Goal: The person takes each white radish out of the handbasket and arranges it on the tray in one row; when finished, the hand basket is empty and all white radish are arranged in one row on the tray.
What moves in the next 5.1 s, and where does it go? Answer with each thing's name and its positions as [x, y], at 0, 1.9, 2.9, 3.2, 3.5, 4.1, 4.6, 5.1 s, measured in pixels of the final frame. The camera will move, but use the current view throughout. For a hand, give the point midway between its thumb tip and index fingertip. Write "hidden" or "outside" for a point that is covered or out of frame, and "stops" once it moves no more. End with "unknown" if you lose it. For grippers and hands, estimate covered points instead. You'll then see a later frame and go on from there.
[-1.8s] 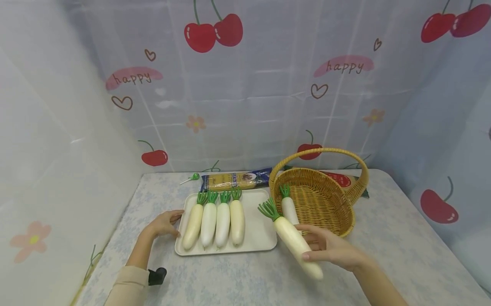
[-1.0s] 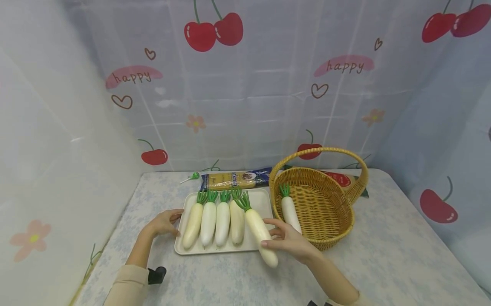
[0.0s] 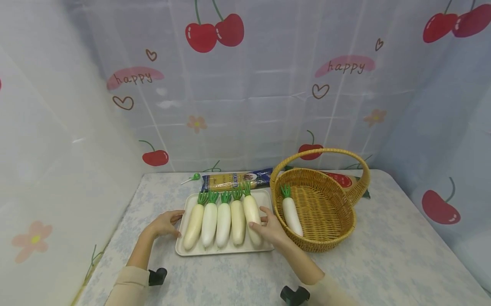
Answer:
right hand: [257, 215] [255, 217] [281, 202] [295, 197] [297, 196] [291, 208] stops

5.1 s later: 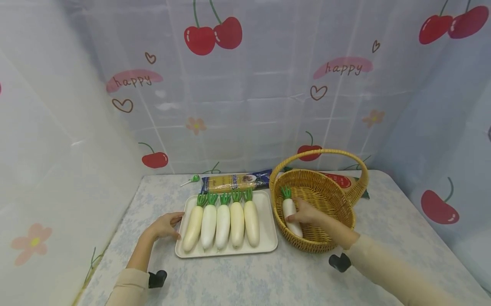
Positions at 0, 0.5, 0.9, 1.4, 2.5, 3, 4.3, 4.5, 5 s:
white radish with green top: [291, 215] [291, 216] [290, 215] [293, 208] [296, 223] [284, 241] [255, 212] [257, 210] [259, 209]
right hand: [292, 209] [292, 209] [293, 210] [296, 203] [300, 216] [286, 234] [262, 211] [263, 209] [265, 207]

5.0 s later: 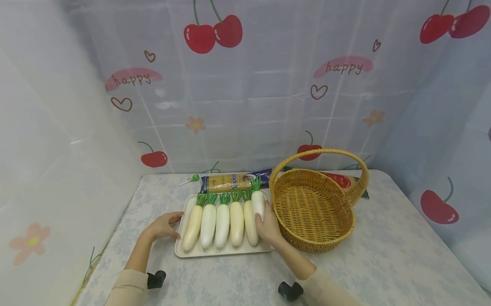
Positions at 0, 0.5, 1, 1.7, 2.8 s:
right hand: [265, 207] [263, 208] [263, 210] [263, 214] [260, 219]

